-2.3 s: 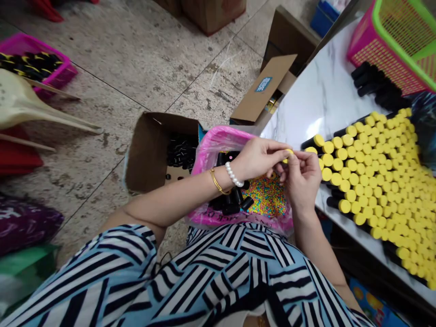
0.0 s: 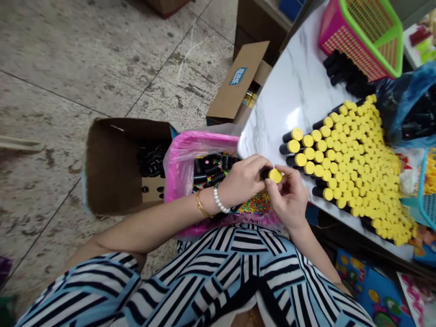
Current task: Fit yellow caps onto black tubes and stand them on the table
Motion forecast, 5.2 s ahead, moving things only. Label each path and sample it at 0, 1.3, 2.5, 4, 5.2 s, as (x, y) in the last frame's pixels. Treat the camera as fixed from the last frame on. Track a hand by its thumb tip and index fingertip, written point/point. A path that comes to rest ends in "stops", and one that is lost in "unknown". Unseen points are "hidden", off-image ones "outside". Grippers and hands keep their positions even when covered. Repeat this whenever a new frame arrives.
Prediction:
cluster of yellow-capped black tubes: (358, 163) outside (422, 194) (418, 201) (413, 194)
left hand: (264, 177)/(272, 170) (301, 186)/(323, 131) (328, 143)/(331, 102) (292, 142)/(300, 133) (341, 80)/(338, 99)
right hand: (268, 181)/(276, 168) (314, 178)/(349, 142) (341, 133)/(346, 120) (263, 189)/(261, 165) (279, 143)/(281, 133)

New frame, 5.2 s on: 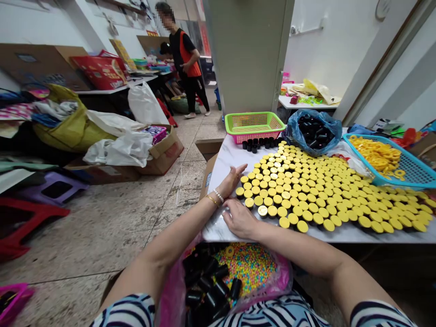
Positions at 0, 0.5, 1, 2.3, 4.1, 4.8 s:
cluster of yellow-capped black tubes: (320, 189) (323, 189) (321, 187) (325, 187) (285, 184) (285, 184)
left hand: (232, 165)/(248, 165) (249, 158)/(260, 158) (252, 152)/(262, 153) (274, 158)/(273, 151) (268, 246)/(279, 229) (301, 263)/(306, 255)
right hand: (224, 214)/(221, 208) (226, 205)/(226, 197) (230, 193)/(228, 186) (220, 200)/(222, 192) unknown

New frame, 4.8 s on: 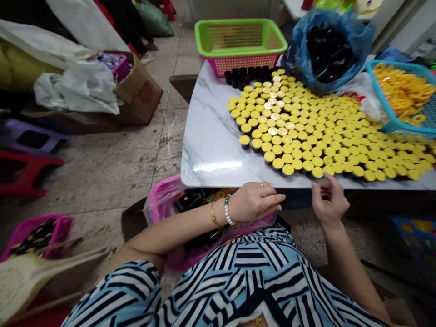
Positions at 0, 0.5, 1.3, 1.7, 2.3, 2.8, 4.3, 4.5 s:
yellow cap: hidden hidden hidden hidden (228, 201) (238, 202) (238, 202) (234, 202)
left hand: (278, 207)/(285, 200) (206, 238)/(205, 225) (239, 216)/(237, 217) (233, 216)/(235, 209) (226, 207)/(218, 203) (230, 207)/(232, 205) (225, 208)/(230, 197) (227, 206)/(231, 198)
right hand: (315, 187)/(326, 174) (241, 214)/(238, 211) (232, 191)/(230, 181) (229, 188)/(224, 179) (234, 199)/(230, 198) (242, 197)/(240, 194) (242, 207)/(245, 203) (236, 202)/(240, 201)

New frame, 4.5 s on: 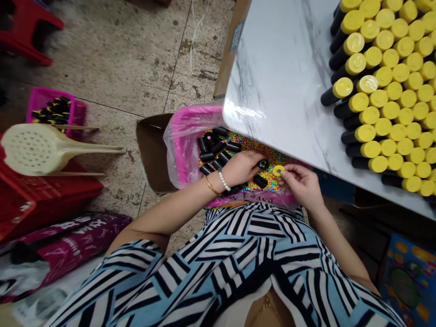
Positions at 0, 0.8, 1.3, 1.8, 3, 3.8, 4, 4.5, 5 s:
black tube: (262, 164) (267, 183) (277, 124) (279, 131) (278, 128) (341, 127) (321, 90) stops
yellow cap: (279, 170) (272, 179) (286, 119) (288, 125) (292, 128) (357, 123) (338, 82) stops
left hand: (259, 167)/(267, 159) (269, 176)/(270, 168) (289, 128)/(293, 130) (296, 134)/(297, 105) (278, 135)/(286, 130) (239, 150)/(240, 147) (237, 143)/(241, 141) (244, 154)/(242, 153) (252, 168)/(261, 164)
right hand: (281, 171)/(282, 170) (277, 178)/(277, 172) (292, 119)/(296, 120) (292, 120)/(296, 122) (290, 131)/(285, 123) (332, 145)/(334, 133) (292, 172)/(289, 162) (259, 187)/(260, 178) (275, 158)/(271, 146)

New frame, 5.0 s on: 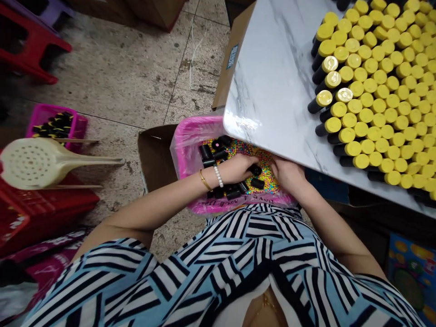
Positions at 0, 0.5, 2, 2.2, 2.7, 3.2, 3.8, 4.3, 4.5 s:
black tube: (255, 169) (258, 163) (272, 144) (276, 140) (277, 136) (272, 145) (295, 131) (311, 120) (311, 120)
yellow cap: hidden hidden (278, 134) (280, 130) (282, 132) (273, 139) (304, 126) (321, 115) (321, 115)
left hand: (251, 172)/(259, 167) (256, 169)/(258, 169) (275, 133)/(282, 139) (275, 126)/(285, 132) (277, 134)/(277, 132) (271, 122)/(285, 132) (250, 133)/(258, 129) (237, 177)/(235, 175) (248, 173)/(245, 173)
right hand: (271, 161)/(267, 151) (267, 148)/(255, 148) (275, 127)/(281, 130) (276, 126)/(283, 129) (282, 129)/(282, 128) (266, 125)/(277, 125) (296, 130)/(300, 115) (279, 170)/(274, 163) (272, 181)/(267, 179)

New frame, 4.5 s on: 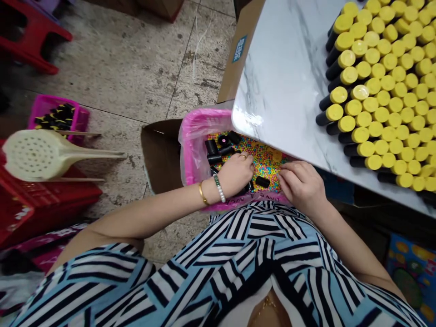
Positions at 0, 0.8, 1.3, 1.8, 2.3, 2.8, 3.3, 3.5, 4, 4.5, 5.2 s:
black tube: hidden hidden hidden (266, 167) (275, 135) (278, 129) (273, 130) (271, 128) (269, 129) (277, 131) (279, 107)
yellow cap: hidden hidden (283, 168) (303, 189) (292, 145) (288, 123) (281, 126) (279, 123) (280, 125) (283, 126) (288, 105)
left hand: (254, 170)/(251, 170) (246, 151)/(247, 151) (261, 162)/(263, 160) (263, 175)/(273, 163) (276, 144)/(281, 130) (275, 133)/(284, 120) (274, 132)/(282, 125) (282, 127)/(288, 126) (283, 132)/(292, 117) (277, 134)/(288, 120) (292, 116)/(286, 103)
right hand: (281, 179)/(275, 177) (272, 160)/(268, 156) (281, 172)/(283, 170) (297, 193)/(303, 188) (293, 148)/(291, 135) (288, 121)/(284, 118) (281, 122)/(284, 123) (281, 123)/(286, 122) (293, 124)/(292, 120) (289, 118)/(287, 115) (292, 149)/(292, 140)

